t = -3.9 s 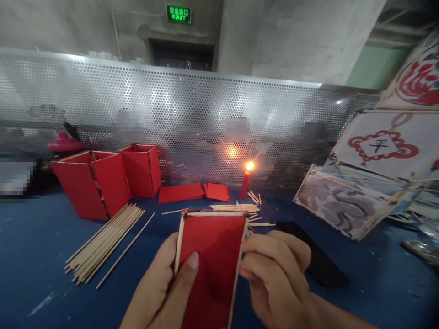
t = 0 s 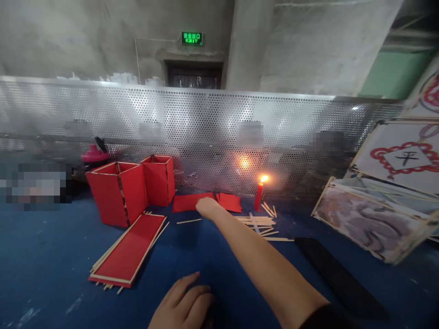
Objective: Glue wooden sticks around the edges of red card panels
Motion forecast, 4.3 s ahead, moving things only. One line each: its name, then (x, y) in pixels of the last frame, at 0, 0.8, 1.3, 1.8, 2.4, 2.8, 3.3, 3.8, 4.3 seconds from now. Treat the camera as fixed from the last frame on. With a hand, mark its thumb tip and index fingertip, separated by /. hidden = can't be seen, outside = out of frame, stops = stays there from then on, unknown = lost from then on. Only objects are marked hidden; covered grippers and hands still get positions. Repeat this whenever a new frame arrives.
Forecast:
red card sheet: (193, 201) (193, 199) (193, 207) (223, 295) (222, 295) (226, 299) stops
translucent glue stick: (255, 226) (255, 226) (255, 226) (255, 226) (262, 231) (276, 233) (298, 282) (322, 311) (332, 297)
left hand: (201, 308)/(211, 298) (203, 314)/(220, 305) (214, 323)/(219, 314) (208, 325)/(222, 312) (211, 328)/(220, 316) outside/(225, 322) outside/(237, 301) (235, 237)/(236, 227) unknown
right hand: (194, 213)/(194, 207) (196, 212)/(196, 205) (206, 224)/(205, 225) (247, 234)/(254, 245) (252, 216)/(259, 224) (264, 216)/(267, 219) (282, 250)/(270, 243) (275, 292)/(272, 289) (283, 279)/(278, 282)

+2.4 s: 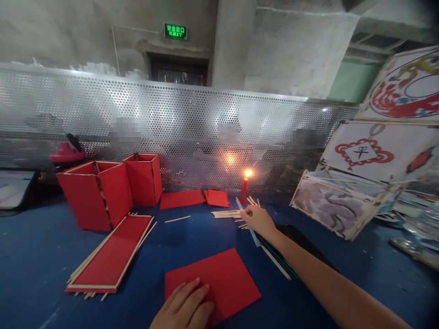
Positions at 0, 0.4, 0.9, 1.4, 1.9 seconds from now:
translucent glue stick: (248, 222) (257, 220) (271, 257) (287, 283) (296, 274)
left hand: (202, 318)/(210, 305) (206, 324)/(215, 309) (223, 317)/(225, 288) (223, 230)/(224, 221) unknown
right hand: (239, 209)/(245, 216) (249, 207)/(252, 210) (265, 236)/(254, 231) (259, 275)/(256, 273) (266, 262)/(261, 266)

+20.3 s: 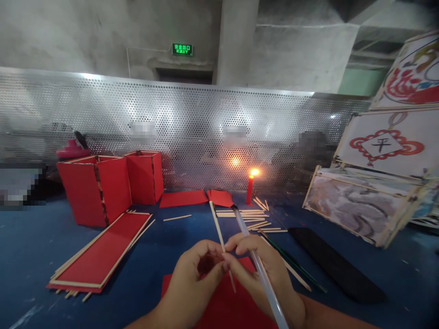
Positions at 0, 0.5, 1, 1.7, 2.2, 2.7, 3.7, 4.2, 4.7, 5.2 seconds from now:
translucent glue stick: (260, 266) (260, 266) (265, 272) (291, 303) (283, 295) (282, 295) (338, 314) (338, 308) (336, 302) (337, 309)
thin wooden stick: (222, 242) (221, 244) (218, 248) (221, 255) (227, 251) (227, 250) (233, 288) (233, 290) stops
left hand: (229, 262)/(225, 264) (222, 244)/(220, 248) (218, 239)/(215, 242) (225, 242)/(220, 246) (237, 254)/(230, 260) (226, 246)/(224, 246) (228, 247)/(224, 256) (234, 253)/(229, 263) (235, 258)/(229, 265) (233, 257)/(228, 263)
right hand: (231, 253)/(234, 257) (233, 252)/(234, 257) (234, 256)/(233, 251) (277, 315)/(255, 293) (254, 290)/(263, 310) (253, 294)/(260, 313) (294, 291)/(279, 293) (289, 288)/(275, 282) (283, 282)/(272, 283) (281, 288)/(271, 302)

